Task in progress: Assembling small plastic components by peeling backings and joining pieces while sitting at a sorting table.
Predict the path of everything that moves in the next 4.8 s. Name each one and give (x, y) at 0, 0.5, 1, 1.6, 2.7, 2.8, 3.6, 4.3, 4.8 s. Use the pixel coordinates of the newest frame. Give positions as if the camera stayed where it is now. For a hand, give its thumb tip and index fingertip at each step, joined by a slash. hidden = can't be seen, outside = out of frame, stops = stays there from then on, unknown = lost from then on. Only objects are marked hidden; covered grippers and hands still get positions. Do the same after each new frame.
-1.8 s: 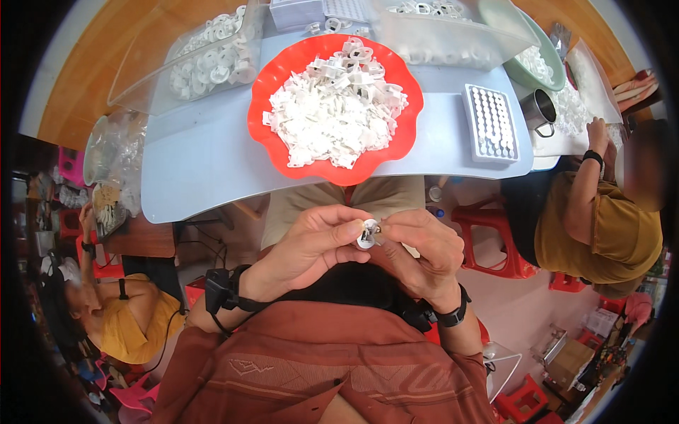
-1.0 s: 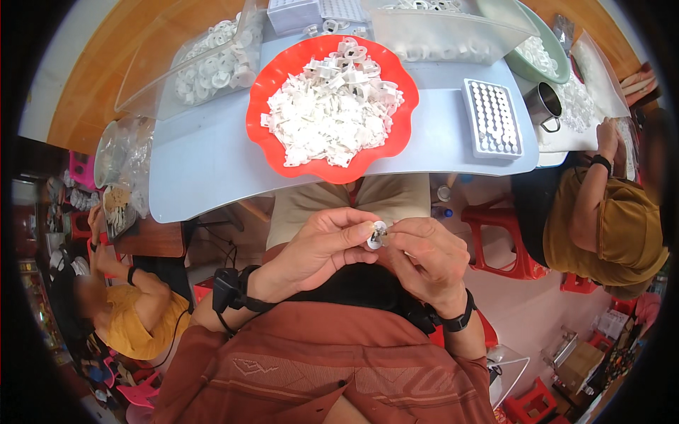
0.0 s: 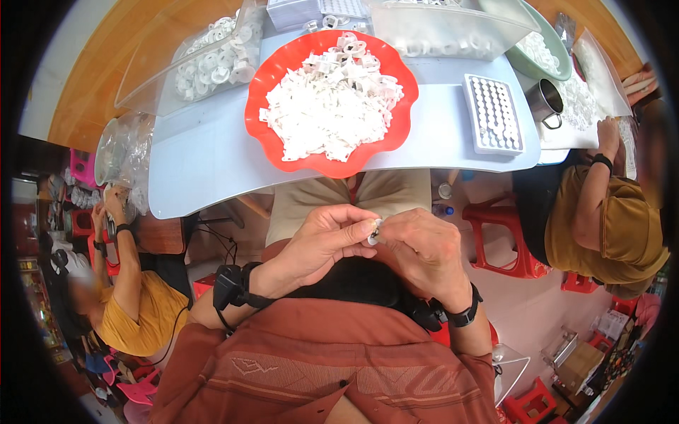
round white plastic housing: (373, 233) (378, 236) (379, 237) (376, 235) (375, 240) (375, 240) (363, 239) (349, 238) (336, 233)
left hand: (366, 223)/(379, 220) (373, 229)/(384, 225) (372, 230)/(385, 227) (369, 228)/(382, 226) (370, 232)/(381, 230) (370, 232)/(381, 230) (359, 229)/(373, 223) (336, 234)/(351, 224) (322, 231)/(339, 219)
right hand: (386, 243)/(384, 235) (386, 236)/(392, 229) (381, 236)/(387, 226) (380, 234)/(382, 218) (386, 244)/(388, 229) (386, 244)/(387, 229) (368, 252)/(368, 236) (358, 137)/(365, 125) (358, 129)/(359, 130)

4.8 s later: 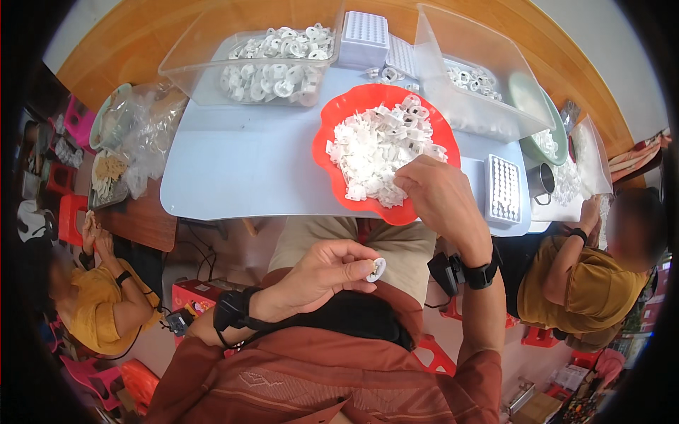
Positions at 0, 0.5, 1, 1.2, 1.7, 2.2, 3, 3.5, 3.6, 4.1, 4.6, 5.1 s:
round white plastic housing: (376, 269) (371, 258) (377, 256) (377, 254) (383, 259) (388, 266) (400, 275) (404, 274) (404, 273) (408, 273) (425, 271) (372, 143)
small flat white plastic cover: hidden (406, 179) (418, 196) (408, 220) (390, 251) (395, 261) (402, 273) (407, 273) (406, 272) (411, 272) (427, 270) hidden
left hand: (364, 266)/(378, 257) (356, 253)/(371, 245) (362, 251)/(376, 243) (362, 249)/(378, 240) (369, 250)/(386, 242) (381, 258)/(393, 250) (391, 266)/(402, 263) (394, 265)/(406, 262) (394, 264)/(405, 261) (397, 265)/(409, 261) (414, 267)/(425, 258) (359, 143)/(366, 132)
right hand: (409, 184)/(407, 184) (413, 186)/(411, 180) (418, 203)/(416, 189) (413, 222)/(411, 210) (401, 261)/(398, 246) (403, 268)/(405, 259) (406, 270)/(409, 264) (416, 270)/(414, 259) (417, 270)/(414, 259) (413, 241)/(413, 236) (409, 228)/(410, 225) (412, 224)/(420, 212)

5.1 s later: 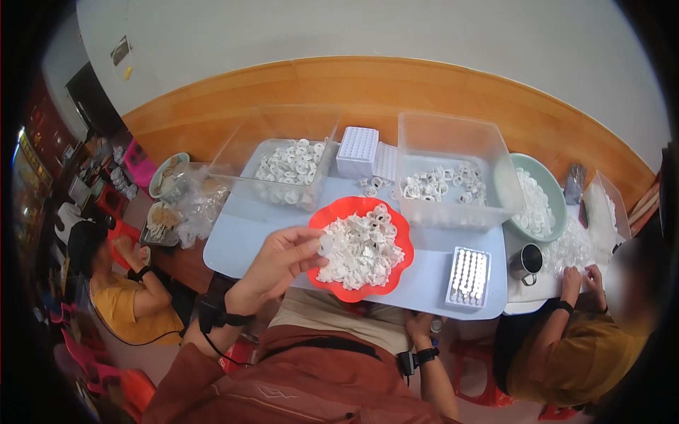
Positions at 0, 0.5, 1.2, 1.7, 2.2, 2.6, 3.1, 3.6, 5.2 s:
left hand: (314, 245)/(323, 237) (281, 151)/(281, 144) (299, 231)/(296, 217) (319, 246)/(320, 231) (317, 246)/(320, 229) (316, 245)/(319, 228) (315, 246)/(318, 228) (314, 247)/(317, 229) (313, 252)/(315, 233)
right hand: (405, 306)/(413, 296) (410, 308)/(414, 300) (409, 306)/(419, 294) (412, 305)/(418, 296) (410, 307)/(411, 300) (406, 311)/(408, 306) (405, 314)/(409, 309) (405, 316)/(407, 311) (401, 306)/(402, 306)

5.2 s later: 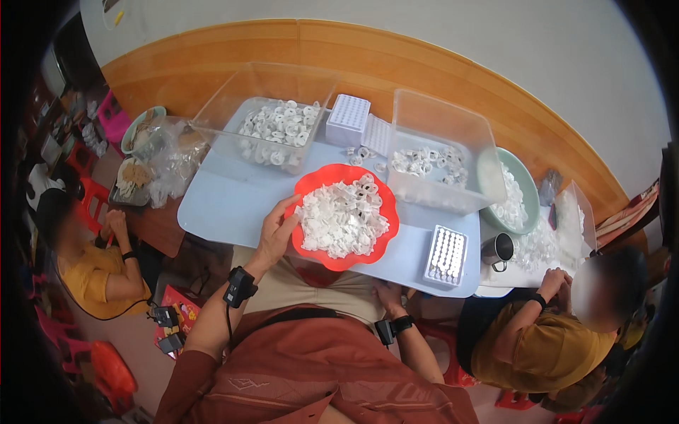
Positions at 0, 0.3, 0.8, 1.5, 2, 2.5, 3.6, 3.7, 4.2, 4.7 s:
right hand: (372, 278)/(373, 279) (372, 278)/(373, 277) (371, 277)/(372, 275) (370, 302)/(370, 297) (395, 288)/(396, 285) (384, 227)/(389, 219) (341, 251)/(345, 231) (341, 252)/(345, 231) (338, 253)/(341, 232) (327, 256)/(338, 230)

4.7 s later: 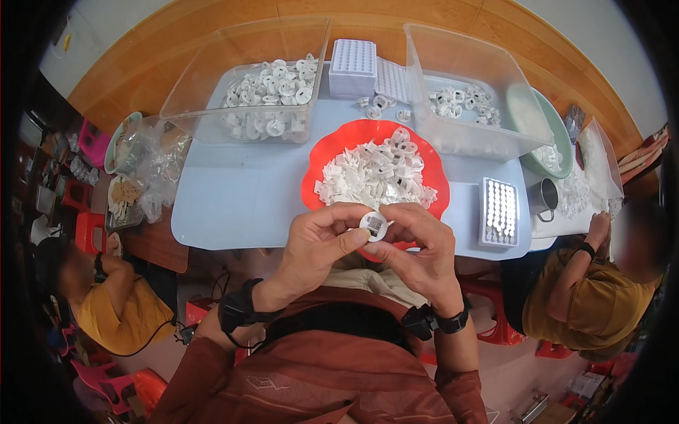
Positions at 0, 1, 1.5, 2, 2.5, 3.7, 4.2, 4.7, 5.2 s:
round white plastic housing: (372, 226) (375, 234) (381, 238) (380, 242) (379, 244) (384, 250) (388, 254) stops
left hand: (362, 234)/(373, 214) (360, 238)/(374, 221) (367, 238)/(378, 223) (367, 245)/(377, 227) (366, 247)/(375, 229) (372, 254)/(382, 237) (376, 259)/(384, 240) stops
right hand: (372, 247)/(381, 211) (372, 255)/(389, 234) (504, 243)/(507, 235) (515, 245)/(517, 239) (501, 246)/(504, 236) (487, 249)/(489, 238) stops

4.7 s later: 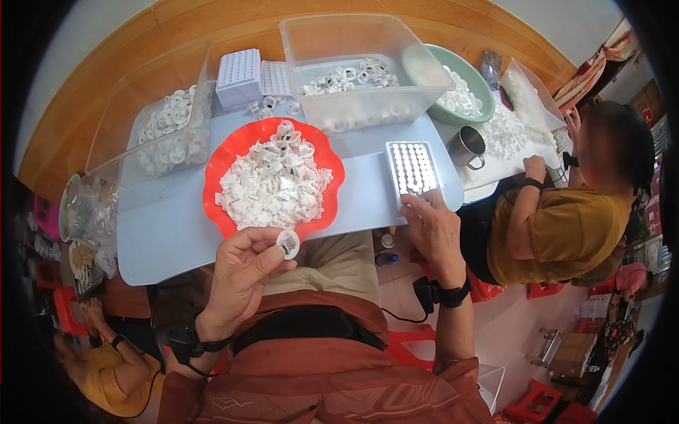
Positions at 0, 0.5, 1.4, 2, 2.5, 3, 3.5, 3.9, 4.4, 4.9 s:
round white plastic housing: (287, 244) (289, 246) (292, 248) (294, 249) (293, 250) (294, 251) (299, 252) (298, 248) (295, 250) (299, 254)
small silver button battery: hidden hidden hidden hidden hidden hidden hidden (377, 205) (319, 246) (309, 251)
right hand: (408, 210)/(407, 200) (412, 209)/(414, 200) (411, 205)/(412, 202) (407, 203)/(409, 199) (407, 205)/(409, 202) (408, 207)/(407, 200) (408, 201)/(401, 193) (379, 210)/(376, 196) (324, 251)/(317, 243) (315, 258)/(315, 249)

